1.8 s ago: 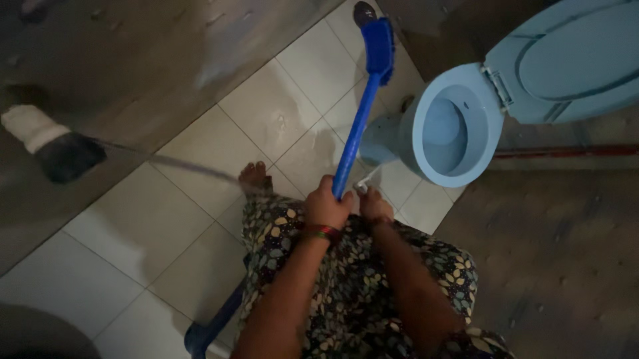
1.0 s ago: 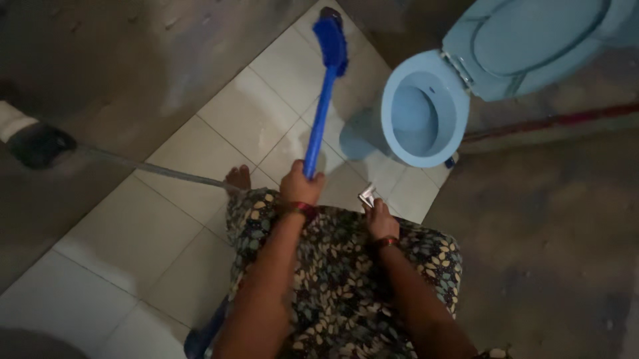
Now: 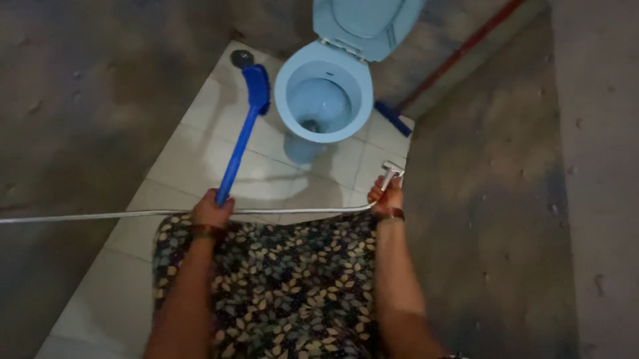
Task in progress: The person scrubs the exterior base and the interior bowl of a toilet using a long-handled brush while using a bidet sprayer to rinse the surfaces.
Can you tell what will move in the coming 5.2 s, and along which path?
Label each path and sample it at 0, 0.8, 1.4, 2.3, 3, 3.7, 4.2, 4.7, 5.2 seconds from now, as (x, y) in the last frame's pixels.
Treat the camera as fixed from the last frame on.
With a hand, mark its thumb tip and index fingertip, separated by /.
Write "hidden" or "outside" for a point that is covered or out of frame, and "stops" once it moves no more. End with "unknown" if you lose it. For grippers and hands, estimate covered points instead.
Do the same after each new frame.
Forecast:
blue long-handled toilet brush: (246, 132) (251, 143) (252, 146) (258, 136) (230, 133) (138, 75) (106, 86) (225, 63) (341, 53)
chrome bidet sprayer with hose: (388, 176) (375, 176) (402, 168) (383, 173) (220, 191) outside outside (164, 128) (252, 102)
left hand: (232, 199)/(222, 194) (237, 208)/(227, 205) (240, 212)/(227, 209) (243, 205)/(231, 201) (231, 191)/(226, 189) (79, 143)/(73, 130) (72, 163)/(70, 158) (206, 170)/(192, 134) (260, 138)/(243, 127)
right hand: (403, 171)/(382, 175) (386, 172)/(369, 176) (413, 171)/(396, 164) (395, 172)/(376, 172) (242, 211)/(224, 190) outside outside (176, 152)/(179, 134) (279, 118)/(289, 107)

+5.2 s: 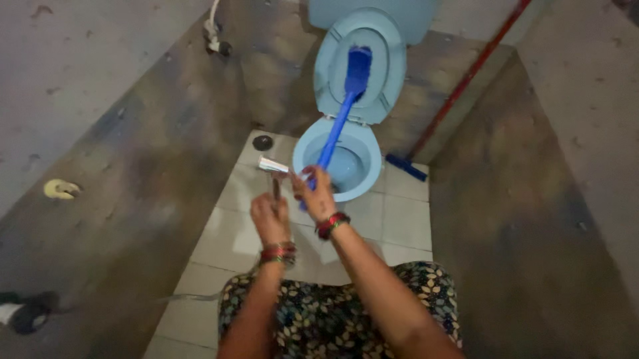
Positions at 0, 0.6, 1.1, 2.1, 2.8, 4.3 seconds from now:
blue long-handled toilet brush: (337, 127) (369, 174) (374, 183) (333, 154) (350, 149) (329, 153)
chrome bidet sprayer with hose: (275, 174) (282, 158) (299, 183) (299, 192) (304, 194) (293, 189)
left hand: (283, 201)/(269, 194) (276, 177)/(268, 170) (296, 187)/(292, 179) (299, 207)/(292, 200) (303, 208)/(296, 202) (297, 200)/(291, 198)
right hand: (297, 183)/(304, 173) (383, 224)/(380, 218) (380, 227)/(387, 221) (351, 186)/(352, 174) (354, 182)/(356, 169) (346, 188)/(350, 175)

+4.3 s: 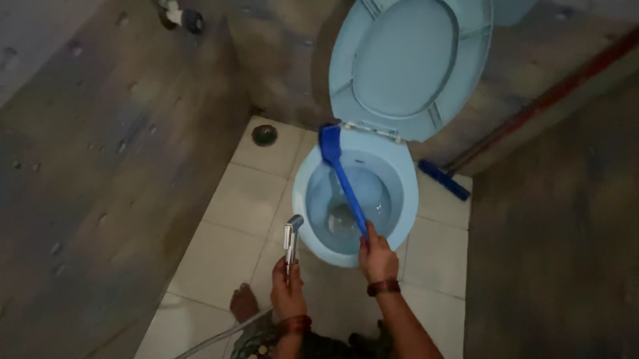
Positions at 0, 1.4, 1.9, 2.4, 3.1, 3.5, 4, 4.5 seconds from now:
blue long-handled toilet brush: (344, 182) (345, 181) (346, 183) (345, 180) (366, 177) (357, 179) stops
chrome bidet sprayer with hose: (291, 242) (296, 216) (309, 218) (321, 219) (325, 222) (324, 223) (324, 222) (326, 230)
left hand: (294, 262)/(287, 253) (300, 237)/(291, 231) (310, 238)/(301, 231) (321, 241)/(313, 232) stops
right hand: (364, 237)/(371, 217) (359, 239)/(367, 220) (362, 242)/(370, 223) (361, 240)/(369, 218) (365, 237)/(376, 222) (368, 239)/(377, 223) stops

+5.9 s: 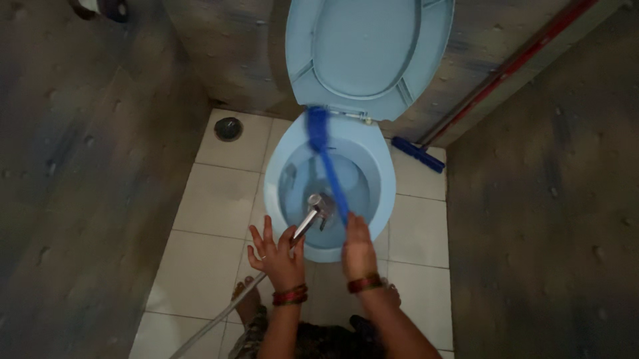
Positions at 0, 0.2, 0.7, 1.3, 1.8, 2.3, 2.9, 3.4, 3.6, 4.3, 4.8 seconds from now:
blue long-handled toilet brush: (329, 169) (323, 168) (321, 170) (342, 161) (337, 162) (327, 162) (341, 165) (351, 164) (313, 165) (320, 165) (311, 163)
right hand: (358, 237)/(355, 211) (361, 232)/(359, 208) (363, 236)/(359, 212) (362, 232)/(358, 207) (360, 228)/(354, 204) (350, 224)/(351, 204) (345, 227)/(352, 208) (353, 226)/(361, 207) (338, 232)/(342, 211) (347, 229)/(351, 209) (339, 229)/(343, 208)

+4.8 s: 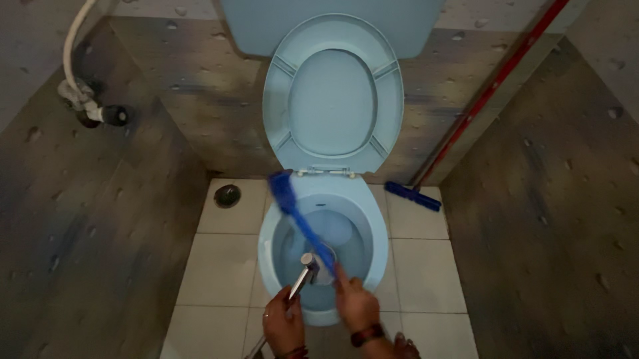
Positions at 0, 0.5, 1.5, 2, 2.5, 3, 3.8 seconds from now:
blue long-handled toilet brush: (303, 223) (300, 227) (302, 228) (309, 225) (314, 224) (316, 225) (324, 223)
right hand: (337, 285)/(339, 263) (337, 285)/(339, 262) (337, 288)/(340, 266) (343, 286)/(347, 264) (346, 282)/(349, 261) (345, 283)/(350, 262) (354, 281)/(359, 262)

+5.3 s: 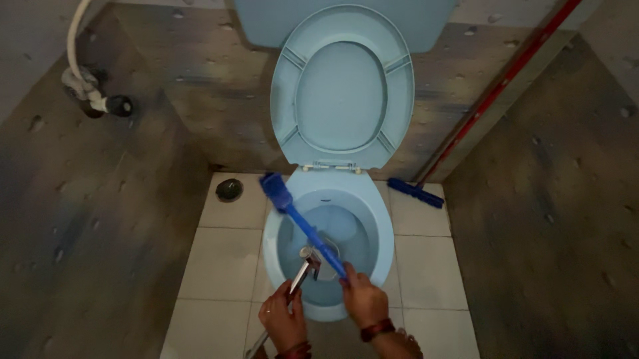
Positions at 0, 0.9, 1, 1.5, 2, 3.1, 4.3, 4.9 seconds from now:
blue long-handled toilet brush: (303, 223) (326, 220) (306, 224) (311, 226) (324, 220) (338, 218) stops
right hand: (344, 281)/(349, 263) (353, 278)/(360, 263) (347, 282)/(353, 266) (346, 282)/(352, 266) (350, 277)/(357, 263) (356, 275)/(363, 264) stops

